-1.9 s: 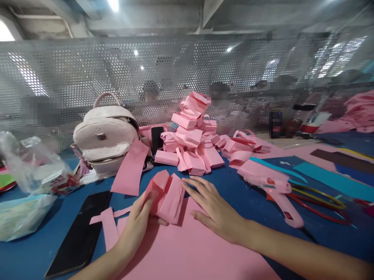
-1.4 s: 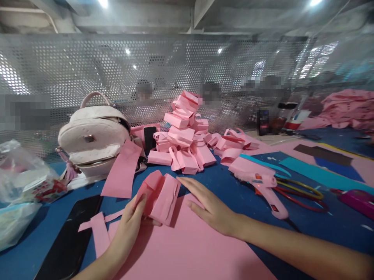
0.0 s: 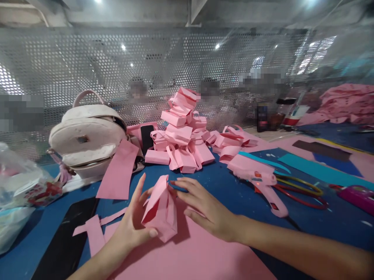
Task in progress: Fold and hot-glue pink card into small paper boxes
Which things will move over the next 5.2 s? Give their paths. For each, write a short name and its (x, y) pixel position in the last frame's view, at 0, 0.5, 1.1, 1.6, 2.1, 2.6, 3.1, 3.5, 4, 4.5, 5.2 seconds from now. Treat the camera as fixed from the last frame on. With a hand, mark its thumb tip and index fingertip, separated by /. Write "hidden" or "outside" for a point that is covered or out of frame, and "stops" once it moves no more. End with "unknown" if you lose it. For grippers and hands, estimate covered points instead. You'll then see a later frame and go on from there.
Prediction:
small pink paper box: (161, 208) (160, 207) (157, 202) (157, 203) (158, 204) (158, 205) (159, 206) (159, 206) (160, 211) stops
left hand: (156, 225)/(144, 174) (155, 223)/(143, 173) (155, 212)/(142, 174) (152, 212)/(144, 176) (153, 216)/(146, 176) (153, 218)/(147, 175) (152, 219)/(148, 175) (151, 220)/(149, 176) (151, 225)/(152, 178) (152, 227)/(152, 178) (152, 220)/(151, 177)
right hand: (182, 214)/(169, 193) (186, 233)/(166, 206) (194, 232)/(170, 206) (191, 232)/(168, 205) (186, 242)/(166, 205) (188, 245)/(165, 211) (185, 234)/(166, 200) (182, 233)/(165, 197) (180, 223)/(168, 192) (179, 227)/(168, 189) (186, 252)/(165, 204)

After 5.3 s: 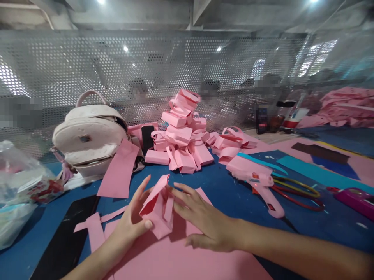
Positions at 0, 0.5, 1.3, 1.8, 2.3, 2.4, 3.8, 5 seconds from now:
right hand: (184, 251)/(165, 201) (181, 251)/(162, 210) (179, 235)/(163, 201) (177, 238)/(164, 196) (176, 235)/(164, 197) (176, 233)/(165, 196) (181, 239)/(165, 197) (183, 231)/(166, 199)

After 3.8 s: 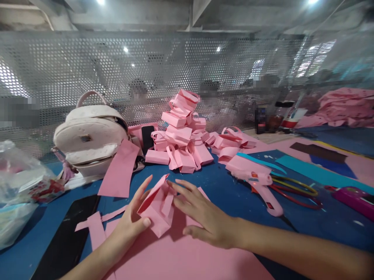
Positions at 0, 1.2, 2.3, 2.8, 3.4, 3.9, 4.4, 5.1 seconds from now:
small pink paper box: (157, 205) (157, 204) (161, 207) (159, 208) (160, 206) (152, 183) (159, 175) (159, 175)
narrow pink paper strip: (103, 218) (103, 218) (103, 218) (103, 218) (103, 218) (103, 218) (103, 218) (125, 202)
left hand: (150, 214)/(152, 177) (148, 214)/(152, 176) (150, 218)/(152, 178) (151, 219)/(153, 177) (156, 218)/(148, 175) (158, 197)/(132, 164) (138, 186)/(138, 167) (116, 208)/(124, 203)
right hand: (181, 236)/(165, 196) (183, 229)/(166, 198) (178, 224)/(168, 194) (182, 248)/(166, 207) (180, 243)/(167, 212) (187, 197)/(174, 184) (191, 201)/(175, 191) (185, 200)/(174, 202)

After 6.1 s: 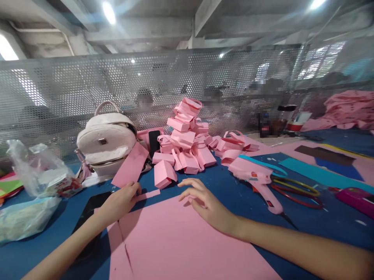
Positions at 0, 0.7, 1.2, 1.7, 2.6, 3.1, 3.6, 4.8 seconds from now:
narrow pink paper strip: (133, 200) (187, 224) (184, 218) (180, 213) (181, 206) (178, 210) (178, 216) (182, 207)
left hand: (138, 195)/(139, 197) (179, 232)/(172, 213) (173, 222)/(179, 226) (170, 218)/(171, 209) (169, 224)/(190, 218) (169, 210)/(179, 222) (171, 214)/(160, 239) (176, 231)/(180, 220)
right hand: (189, 198)/(180, 203) (186, 216)/(173, 212) (187, 206)/(179, 204) (193, 191)/(196, 210) (186, 197)/(186, 204) (185, 207)/(187, 216) (182, 215)/(188, 224) (185, 201)/(191, 212)

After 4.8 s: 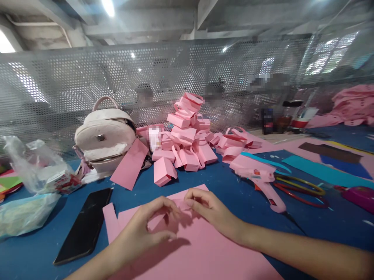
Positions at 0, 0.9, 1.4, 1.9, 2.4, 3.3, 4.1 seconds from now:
narrow pink paper strip: (181, 206) (179, 236) (177, 208) (181, 247) (179, 240) (181, 238) (182, 228)
left hand: (176, 230)/(179, 219) (169, 238)/(172, 242) (163, 201)/(168, 195) (166, 261)/(185, 250) (177, 230)/(176, 239) (174, 239)/(173, 245) (173, 232)/(181, 226)
right hand: (184, 200)/(191, 210) (179, 239)/(181, 236) (183, 203)/(191, 213) (181, 244)/(187, 244) (180, 241)/(183, 242) (181, 236)/(185, 238) (187, 216)/(197, 221)

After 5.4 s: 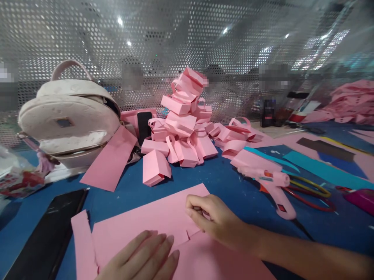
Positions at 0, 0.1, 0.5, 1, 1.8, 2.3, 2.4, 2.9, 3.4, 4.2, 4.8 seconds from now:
narrow pink paper strip: (182, 236) (182, 235) (181, 232) (178, 230) (177, 228) (180, 226) (179, 226) (176, 229) (173, 234) (181, 227) (180, 228)
left hand: (164, 267)/(178, 254) (162, 270)/(177, 250) (163, 266)/(175, 244) (164, 269)/(171, 239) (171, 277)/(186, 248) (165, 272)/(175, 242) (168, 277)/(176, 243) (169, 276)/(175, 247) (173, 272)/(172, 258) (168, 276)/(183, 244) outside/(184, 245)
right hand: (185, 209)/(201, 219) (184, 211)/(198, 222) (183, 219)/(195, 227) (184, 218)/(194, 227) (185, 219)/(194, 229) (185, 204)/(195, 213) (183, 210)/(190, 214) (184, 225)/(184, 226) (184, 224)/(184, 226) (201, 216)/(190, 218) (195, 254)/(184, 228)

